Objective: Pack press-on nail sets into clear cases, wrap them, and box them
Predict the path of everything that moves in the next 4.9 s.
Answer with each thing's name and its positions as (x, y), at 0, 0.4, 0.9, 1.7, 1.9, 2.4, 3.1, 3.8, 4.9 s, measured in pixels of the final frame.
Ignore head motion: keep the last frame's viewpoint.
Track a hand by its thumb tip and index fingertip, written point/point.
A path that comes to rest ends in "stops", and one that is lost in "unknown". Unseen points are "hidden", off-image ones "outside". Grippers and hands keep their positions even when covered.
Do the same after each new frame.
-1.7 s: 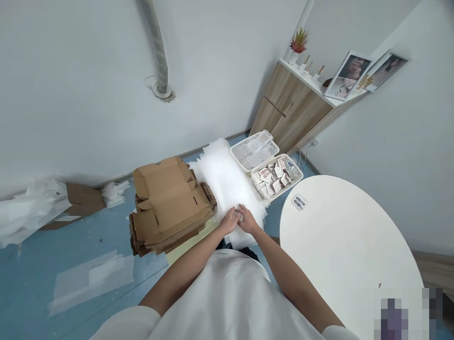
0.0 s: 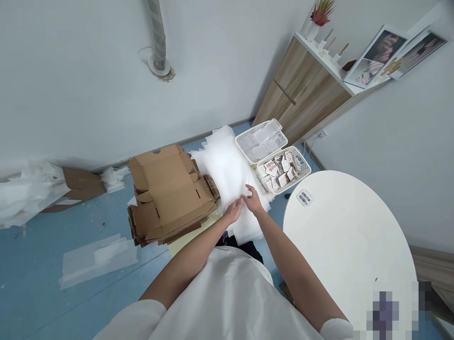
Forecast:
white foam wrap sheet: (236, 184) (244, 188) (303, 216) (321, 262) stops
clear case of press-on nails: (305, 198) (305, 198) (305, 198) (305, 198) (305, 198) (305, 198) (305, 198) (311, 207) (330, 279)
right hand: (243, 197)/(245, 187) (265, 197)/(258, 190) (334, 249)/(337, 237) (340, 302)/(340, 290) (337, 301)/(341, 290) (332, 294)/(332, 282) (321, 235)/(321, 228) (316, 224)/(316, 213) (327, 299)/(328, 287)

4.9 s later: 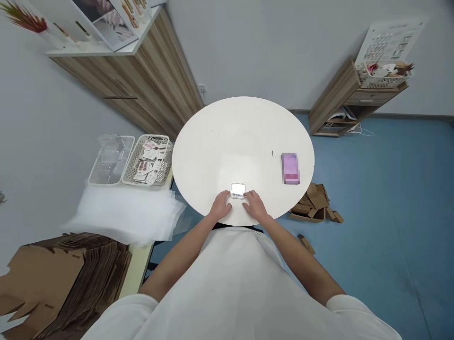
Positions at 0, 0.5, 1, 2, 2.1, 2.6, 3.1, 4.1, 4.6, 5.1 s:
white foam wrap sheet: (238, 184) (238, 184) (239, 186) (240, 184) (240, 184) (235, 196) (236, 190) (237, 192) (238, 191) (233, 189)
clear case of press-on nails: (238, 191) (238, 193) (238, 193) (237, 195) (237, 195) (229, 210) (232, 197) (235, 195) (239, 197) (235, 197)
left hand: (229, 205)/(230, 193) (229, 211)/(229, 202) (223, 206)/(227, 206) (228, 204)/(231, 201) (231, 206)/(233, 200) (225, 216)/(226, 210) (227, 197)/(229, 195) (220, 186)/(219, 185) (232, 208)/(237, 199) (232, 209)/(238, 198)
right hand: (245, 204)/(242, 196) (245, 206)/(242, 207) (247, 212)/(247, 210) (242, 207)/(242, 202) (240, 208)/(241, 202) (233, 218)/(234, 211) (237, 196)/(238, 194) (253, 192)/(253, 190) (251, 202)/(259, 196) (242, 192)/(244, 189)

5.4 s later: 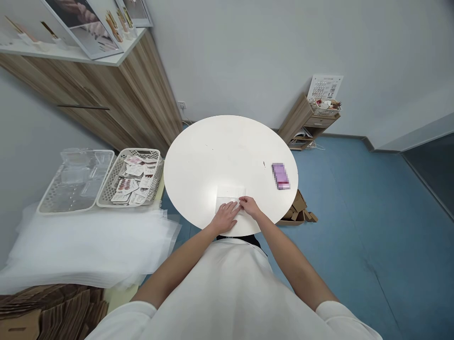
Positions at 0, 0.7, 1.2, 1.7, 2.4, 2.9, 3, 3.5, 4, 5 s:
white foam wrap sheet: (230, 199) (224, 201) (229, 199) (230, 198) (230, 197) (234, 212) (234, 210) (232, 202) (231, 203) (194, 182)
clear case of press-on nails: (238, 205) (227, 205) (229, 204) (230, 204) (230, 205) (234, 216) (234, 212) (232, 202) (231, 203) (194, 182)
left hand: (236, 220)/(240, 208) (218, 210)/(207, 205) (224, 207)/(223, 208) (234, 221)/(237, 214) (231, 213)/(234, 204) (228, 225)/(234, 213) (229, 220)/(234, 213) (227, 207)/(223, 199) (220, 208)/(215, 207) (189, 189)/(186, 185)
right hand: (242, 203)/(239, 200) (234, 212)/(233, 200) (233, 212)/(232, 201) (235, 206)/(233, 201) (237, 217)/(232, 201) (240, 225)/(234, 213) (240, 219)/(237, 214) (240, 205)/(241, 197) (249, 209)/(248, 203) (199, 187)/(201, 181)

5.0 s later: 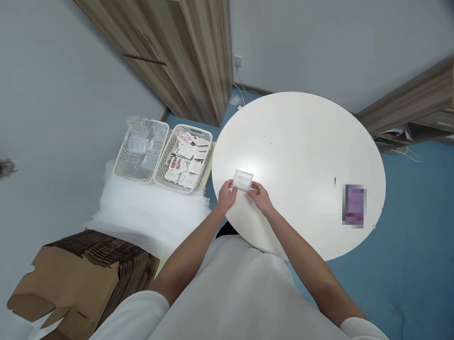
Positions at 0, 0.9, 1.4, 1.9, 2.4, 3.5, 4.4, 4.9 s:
white foam wrap sheet: (243, 180) (229, 161) stops
clear case of press-on nails: (243, 180) (229, 161) stops
brown cardboard mailer box: (64, 293) (64, 293) (64, 293) (64, 293) (60, 318) (26, 329) outside (128, 262)
left hand: (236, 188)/(234, 181) (224, 176)/(219, 167) (218, 225)/(213, 213) (146, 294)/(131, 282) (90, 335)/(78, 326) outside/(86, 327) outside (134, 285)/(142, 263)
right hand: (249, 193)/(251, 182) (236, 181)/(242, 169) (255, 209)/(257, 195) (184, 250)/(186, 223) (112, 273)/(101, 264) (95, 306)/(105, 268) (15, 332)/(29, 315) (167, 285)/(172, 264)

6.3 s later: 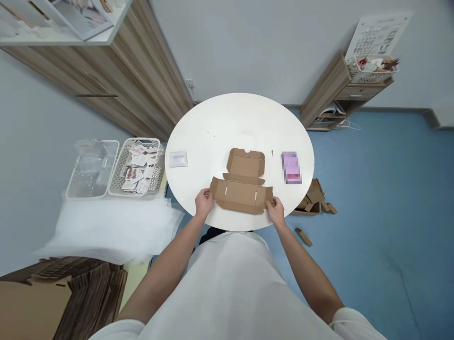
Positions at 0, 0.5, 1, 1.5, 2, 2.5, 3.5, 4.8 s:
brown cardboard mailer box: (243, 183) (242, 183) (240, 183) (239, 184) (234, 183) (227, 182) (222, 185) (226, 189)
left hand: (211, 195)/(211, 190) (223, 208)/(230, 206) (224, 200)/(232, 187) (228, 205)/(232, 180) (222, 209)/(206, 188) (204, 198)/(204, 190) (204, 195)/(204, 191) (214, 214)/(213, 187)
right hand: (267, 202)/(269, 198) (259, 176)/(261, 170) (260, 180)/(254, 176) (257, 186)/(255, 175) (246, 204)/(243, 181) (238, 204)/(234, 181) (229, 213)/(225, 186) (245, 204)/(258, 192)

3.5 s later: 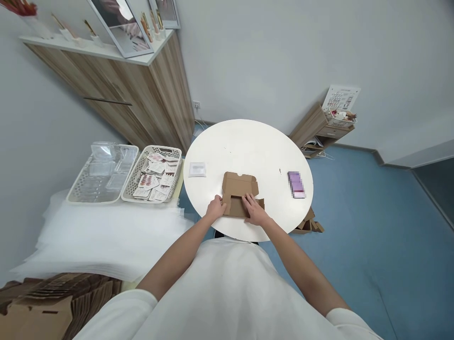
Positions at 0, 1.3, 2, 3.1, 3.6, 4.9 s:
white foam wrap sheet: (197, 169) (197, 169) (197, 169) (197, 169) (197, 169) (202, 178)
clear case of press-on nails: (197, 169) (197, 169) (197, 169) (197, 169) (197, 169) (202, 178)
brown cardboard mailer box: (239, 196) (244, 200) (246, 202) (261, 190) stops
left hand: (223, 205)/(222, 202) (233, 224)/(232, 197) (240, 227)/(236, 199) (250, 205)/(244, 199) (249, 209)/(241, 200) (197, 181)/(196, 178)
right hand: (246, 224)/(242, 198) (262, 214)/(272, 204) (259, 213)/(259, 212) (276, 206)/(272, 202) (276, 207)/(277, 201) (209, 181)/(211, 180)

